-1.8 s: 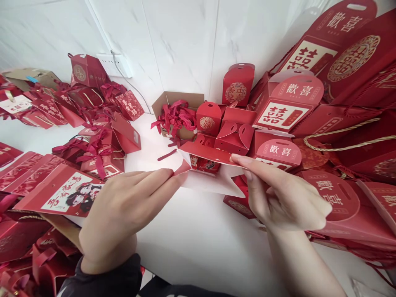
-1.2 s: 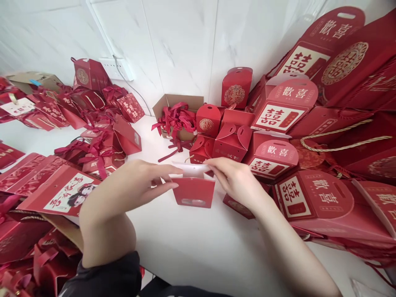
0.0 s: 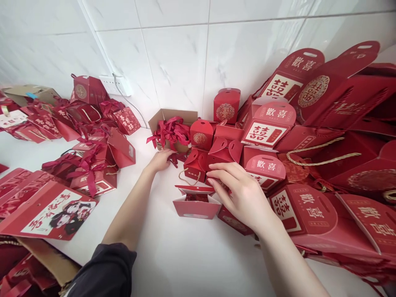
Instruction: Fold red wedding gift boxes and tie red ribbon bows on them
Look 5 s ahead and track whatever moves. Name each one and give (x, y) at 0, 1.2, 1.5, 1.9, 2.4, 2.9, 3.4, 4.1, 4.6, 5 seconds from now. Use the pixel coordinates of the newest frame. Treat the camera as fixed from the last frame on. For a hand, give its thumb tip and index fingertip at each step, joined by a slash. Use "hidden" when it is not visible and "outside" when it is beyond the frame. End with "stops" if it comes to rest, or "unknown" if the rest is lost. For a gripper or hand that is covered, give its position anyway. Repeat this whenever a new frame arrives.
red handle strap with flower tab: hidden hidden hidden (165, 105) (169, 110) (174, 114) (169, 105) (150, 91) (123, 99) (197, 164)
dark red strap with flower tab: (176, 158) (167, 155) stops
left hand: (167, 162)/(176, 153) (179, 131)/(184, 132) (177, 136)/(180, 136) (164, 111)/(162, 110) unknown
right hand: (214, 181)/(207, 178) (224, 185)/(217, 182) (221, 183)/(215, 182) (223, 183)/(217, 184) (220, 185)/(216, 188) (220, 183)/(215, 188) (219, 183)/(214, 188) (215, 184)/(213, 190) (212, 187)/(210, 191) (214, 188)/(211, 181)

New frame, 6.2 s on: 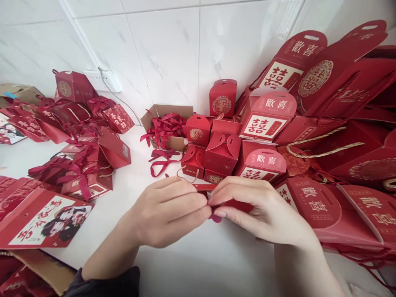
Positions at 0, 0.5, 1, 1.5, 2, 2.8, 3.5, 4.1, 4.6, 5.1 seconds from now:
small red gift box with oval emblem: (205, 191) (205, 191) (205, 191) (205, 191) (205, 191) (197, 205) (192, 202) (193, 197) (199, 207) (198, 210)
red handle strap with flower tab: (220, 211) (196, 165) (206, 178) (208, 172) (217, 180) (219, 159) (172, 199) (184, 239) (203, 230) (208, 232)
left hand: (205, 211)/(208, 213) (200, 189)/(196, 199) (199, 187)/(201, 196) (197, 179)/(206, 179) (203, 186)/(222, 177) (186, 189)/(190, 191) (191, 182)/(205, 175) (190, 190)/(200, 176) (194, 195)/(186, 203) (195, 199)/(188, 209)
right hand: (219, 215)/(216, 213) (222, 183)/(222, 189) (215, 191)/(209, 187) (228, 180)/(219, 182) (218, 184)/(215, 183) (220, 186)/(223, 186) (194, 210)/(191, 213) (202, 211)/(197, 214) (210, 198)/(206, 199) (211, 202)/(206, 203)

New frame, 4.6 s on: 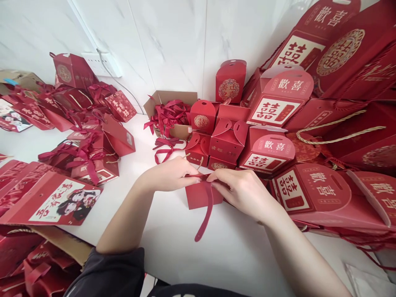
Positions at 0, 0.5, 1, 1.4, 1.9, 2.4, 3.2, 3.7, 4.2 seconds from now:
small red gift box with oval emblem: (203, 191) (203, 193) (204, 194) (207, 193) (211, 197) (212, 198) (212, 199) (210, 201) (207, 183)
red handle strap with flower tab: (207, 211) (212, 213) (191, 185) (192, 168) (212, 175) (211, 180) (206, 186) (205, 184) (211, 156)
left hand: (198, 180)/(190, 187) (199, 183)/(192, 193) (206, 184)/(205, 189) (206, 182)/(203, 185) (207, 191)/(208, 193) (207, 191)/(207, 188) (205, 188)/(208, 187) (206, 188)/(204, 188) (208, 171)/(206, 173)
right hand: (214, 182)/(210, 183) (215, 186)/(210, 187) (214, 180)/(214, 182) (221, 188)/(200, 190) (224, 165)/(217, 166) (219, 179)/(211, 186) (217, 186)/(211, 189) (214, 190)/(212, 193) (217, 167)/(215, 169)

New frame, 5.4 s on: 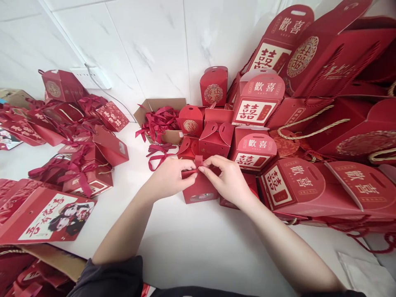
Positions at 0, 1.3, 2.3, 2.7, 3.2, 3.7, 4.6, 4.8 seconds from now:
red handle strap with flower tab: (199, 163) (198, 167) (198, 163) (197, 163) (198, 165) (198, 166) (195, 169) (197, 173)
right hand: (202, 168)/(203, 171) (206, 172)/(204, 170) (205, 172)/(203, 175) (209, 171)/(203, 172) (206, 173)/(205, 174) (206, 173)/(205, 175) (207, 175)/(201, 176) (204, 180)/(202, 179)

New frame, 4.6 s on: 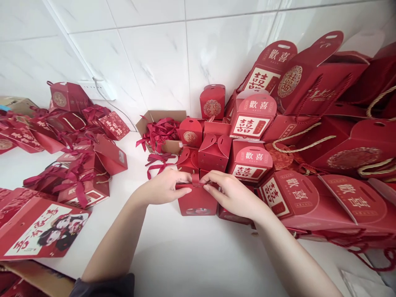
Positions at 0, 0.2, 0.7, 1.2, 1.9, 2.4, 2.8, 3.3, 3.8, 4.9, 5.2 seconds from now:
small red gift box with oval emblem: (197, 200) (198, 202) (197, 205) (198, 204) (201, 203) (164, 182) (119, 153) (131, 136) stops
red handle strap with flower tab: (196, 180) (198, 183) (193, 188) (195, 186) (200, 184) (172, 161) (149, 141) (123, 119) stops
red gift box with cartoon couple: (40, 231) (40, 231) (40, 231) (40, 231) (40, 231) (40, 231) (40, 231) (40, 231) hidden (192, 209) (193, 197)
left hand: (192, 190)/(196, 191) (198, 195)/(195, 189) (194, 194)/(190, 197) (199, 195)/(190, 197) (202, 197)/(194, 196) (151, 168)/(140, 175) (114, 151)/(101, 148) (90, 182)/(78, 183) unknown
right hand: (207, 187)/(201, 187) (204, 191)/(202, 190) (206, 193)/(203, 196) (199, 199)/(202, 194) (207, 178)/(210, 183) (229, 183)/(231, 186) (224, 182)/(227, 186) (228, 189)/(229, 188) (229, 192)/(229, 191) (198, 206)/(190, 204) (214, 215)/(212, 223)

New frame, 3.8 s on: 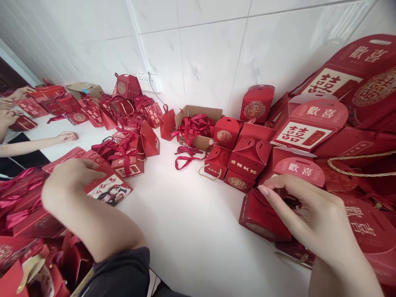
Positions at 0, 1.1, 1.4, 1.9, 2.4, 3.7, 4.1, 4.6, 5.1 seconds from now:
red gift box with cartoon couple: hidden (219, 200) (222, 189) (222, 190) (218, 184) (214, 191) stops
loose red ribbon: (184, 162) (184, 162) (184, 162) (184, 162) (184, 162) (186, 158) (191, 168) (195, 173) (195, 173)
right hand: (267, 193)/(267, 192) (226, 198)/(217, 194) (241, 212)/(238, 219) (247, 209)/(240, 217) (250, 211)/(236, 209) (241, 191)/(234, 191) (253, 191)/(246, 190) (253, 193)/(246, 193) (248, 193)/(241, 192)

